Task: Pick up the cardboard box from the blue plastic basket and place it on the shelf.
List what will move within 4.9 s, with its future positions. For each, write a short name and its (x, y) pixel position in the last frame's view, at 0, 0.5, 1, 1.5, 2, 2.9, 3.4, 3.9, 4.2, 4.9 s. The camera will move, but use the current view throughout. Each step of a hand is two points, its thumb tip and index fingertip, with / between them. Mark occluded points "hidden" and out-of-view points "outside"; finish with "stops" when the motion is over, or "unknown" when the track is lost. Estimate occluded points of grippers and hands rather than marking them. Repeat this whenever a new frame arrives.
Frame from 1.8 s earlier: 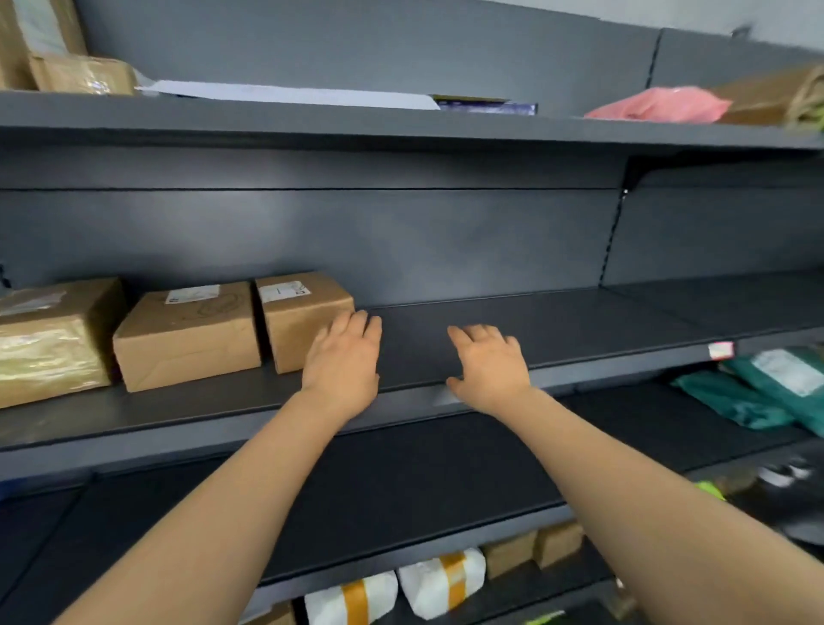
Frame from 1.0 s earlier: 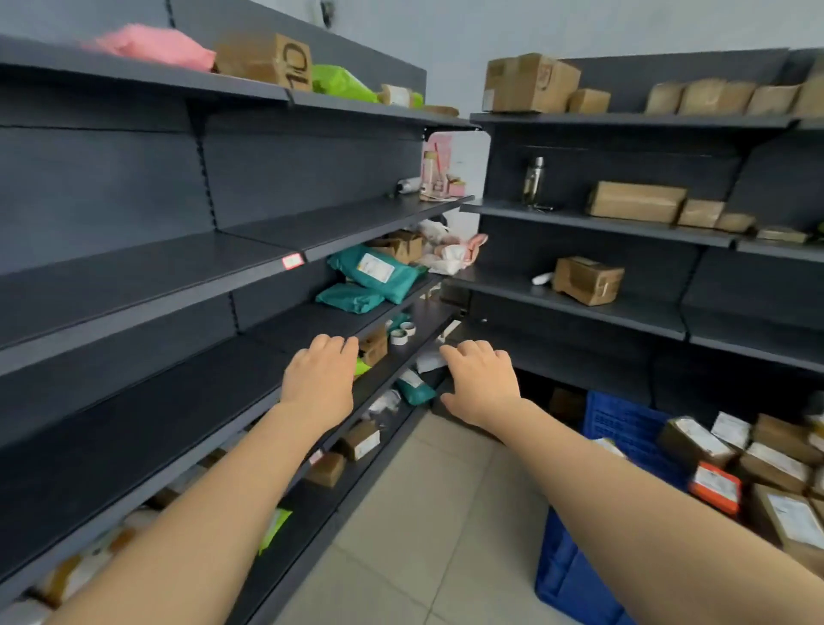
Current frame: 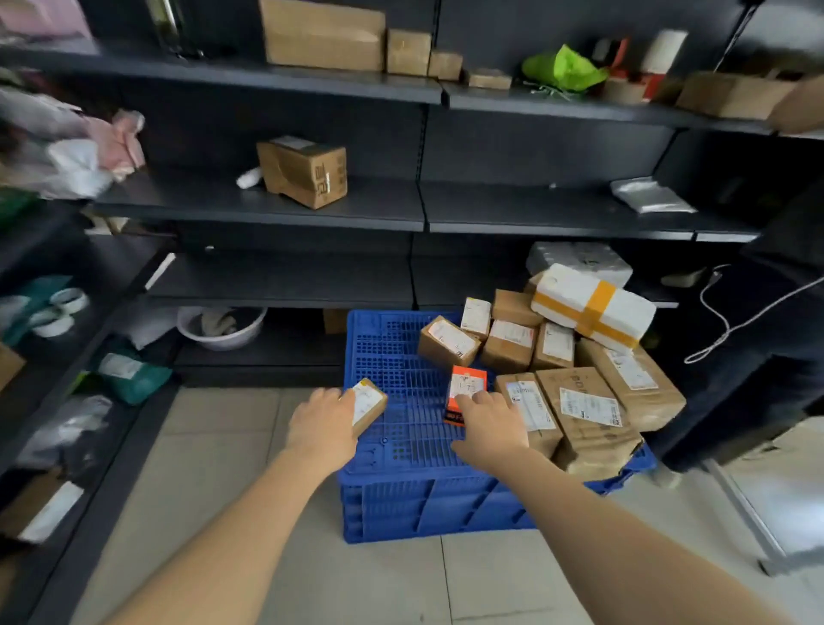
small narrow cardboard box with white label: (366, 405) (366, 405) (371, 402) (414, 411) (395, 402) outside hidden hidden hidden hidden
orange box: (466, 392) (466, 392) (469, 387) (451, 399) (427, 381) outside hidden hidden hidden hidden
left hand: (354, 432)/(351, 388) (380, 407)/(367, 384) (370, 413)/(350, 389) (411, 413)/(401, 404) (397, 410)/(384, 400) outside unknown
right hand: (453, 438)/(460, 401) (465, 407)/(473, 391) (455, 394)/(463, 381) (446, 403)/(467, 389) (432, 376)/(435, 366) outside/(22, 591) unknown

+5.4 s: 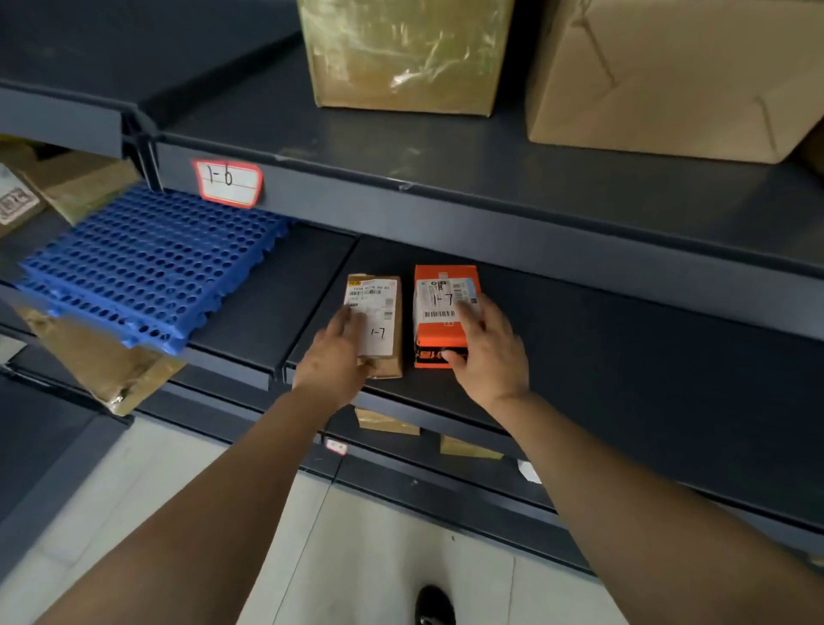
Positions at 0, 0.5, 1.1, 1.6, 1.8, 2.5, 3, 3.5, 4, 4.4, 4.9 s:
left hand: (368, 362)/(358, 308) (370, 369)/(377, 305) (552, 516)/(618, 463) unknown
right hand: (445, 351)/(459, 297) (467, 378)/(491, 316) outside unknown

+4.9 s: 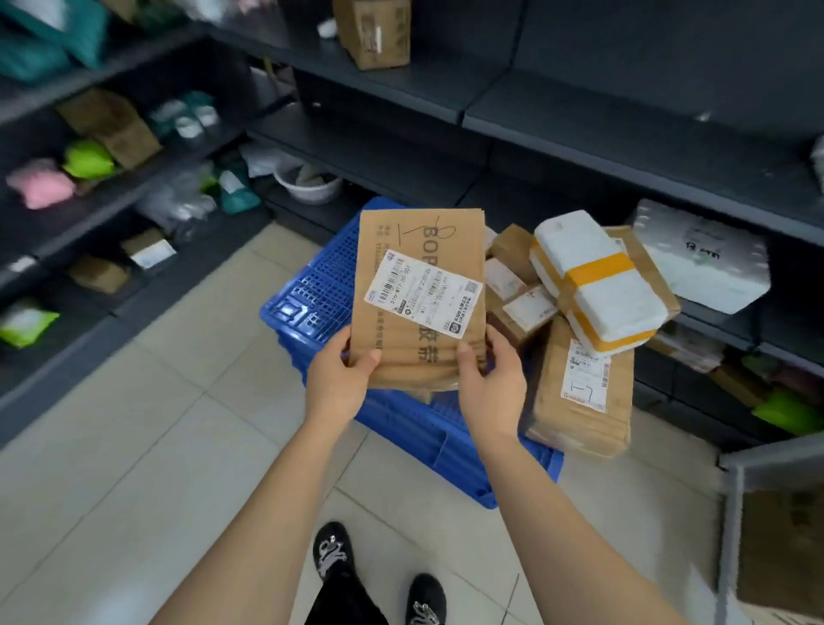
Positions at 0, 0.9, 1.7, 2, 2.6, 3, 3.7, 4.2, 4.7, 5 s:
large cardboard box with BOPP print: (420, 296) outside outside outside outside outside outside outside hidden hidden
left hand: (375, 349)/(374, 325) outside unknown
right hand: (466, 340)/(479, 319) outside outside unknown

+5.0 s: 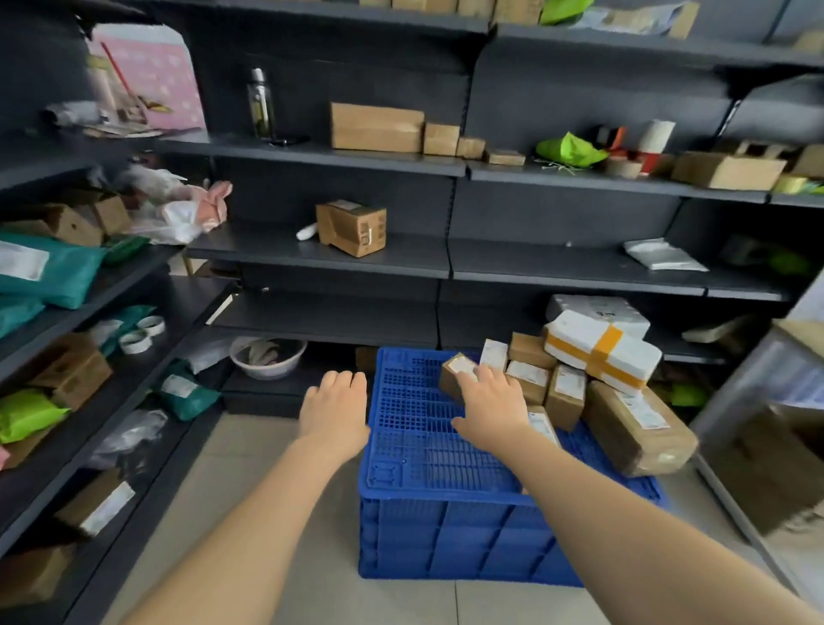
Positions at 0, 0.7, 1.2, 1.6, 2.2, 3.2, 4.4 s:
small cardboard box marked 1-6: (458, 374) (458, 374) (458, 374) (467, 375) (477, 422) (410, 391) outside
oblong cardboard box marked 1-6: (541, 432) (541, 432) (541, 432) (528, 419) (516, 421) (459, 367) outside
left hand: (369, 420)/(362, 374) (482, 396)/(471, 367) (493, 389)/(481, 368) (489, 397)/(490, 366) (482, 430)/(487, 406) (407, 388)/(402, 386) unknown
right hand: (451, 413)/(460, 379) (521, 412)/(538, 396) (516, 431)/(538, 402) (511, 418)/(530, 390) (506, 413)/(528, 395) (479, 369)/(474, 364) outside

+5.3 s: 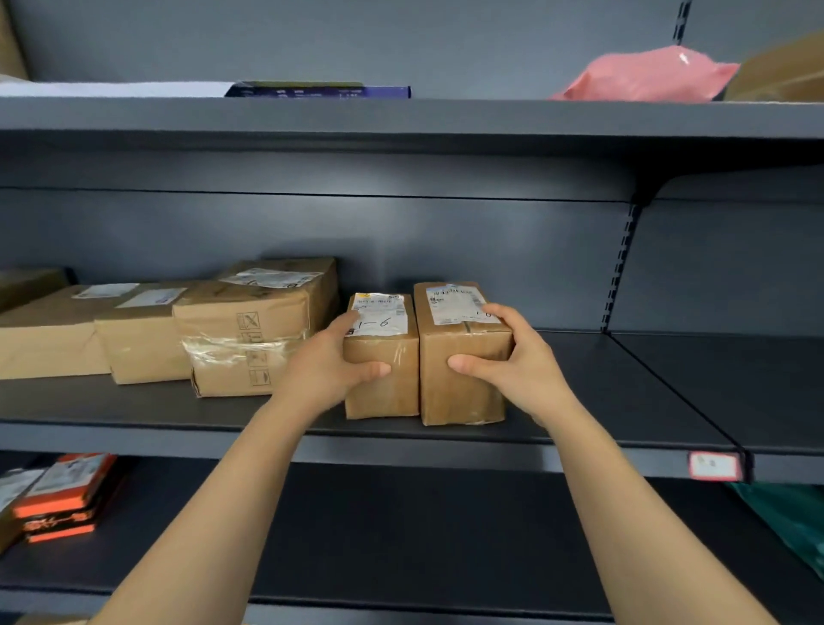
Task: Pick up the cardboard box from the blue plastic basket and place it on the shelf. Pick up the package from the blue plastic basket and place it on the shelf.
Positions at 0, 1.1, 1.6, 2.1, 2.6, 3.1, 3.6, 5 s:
small cardboard box marked 1-6: (381, 352) (378, 331) stops
oblong cardboard box marked 1-6: (461, 350) (450, 325) stops
left hand: (389, 363)/(357, 306) (409, 416)/(420, 342) outside unknown
right hand: (449, 358)/(480, 301) (506, 432)/(536, 356) outside unknown

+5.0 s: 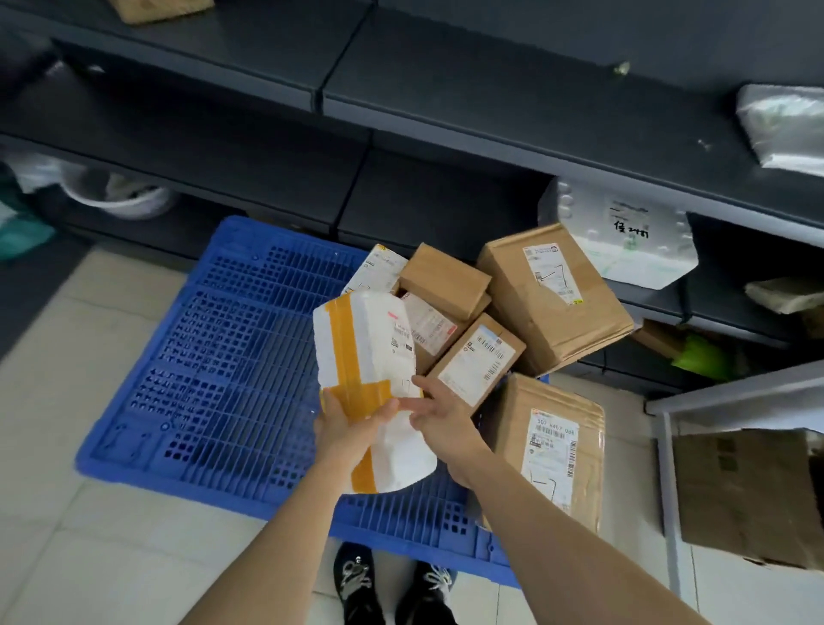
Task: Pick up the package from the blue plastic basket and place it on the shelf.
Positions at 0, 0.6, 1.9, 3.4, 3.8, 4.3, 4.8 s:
white foam package with yellow tape: (373, 390) (247, 420) hidden hidden hidden hidden hidden
left hand: (402, 394)/(333, 384) (238, 457)/(224, 427) unknown
right hand: (418, 420)/(411, 380) (293, 422)/(292, 407) unknown

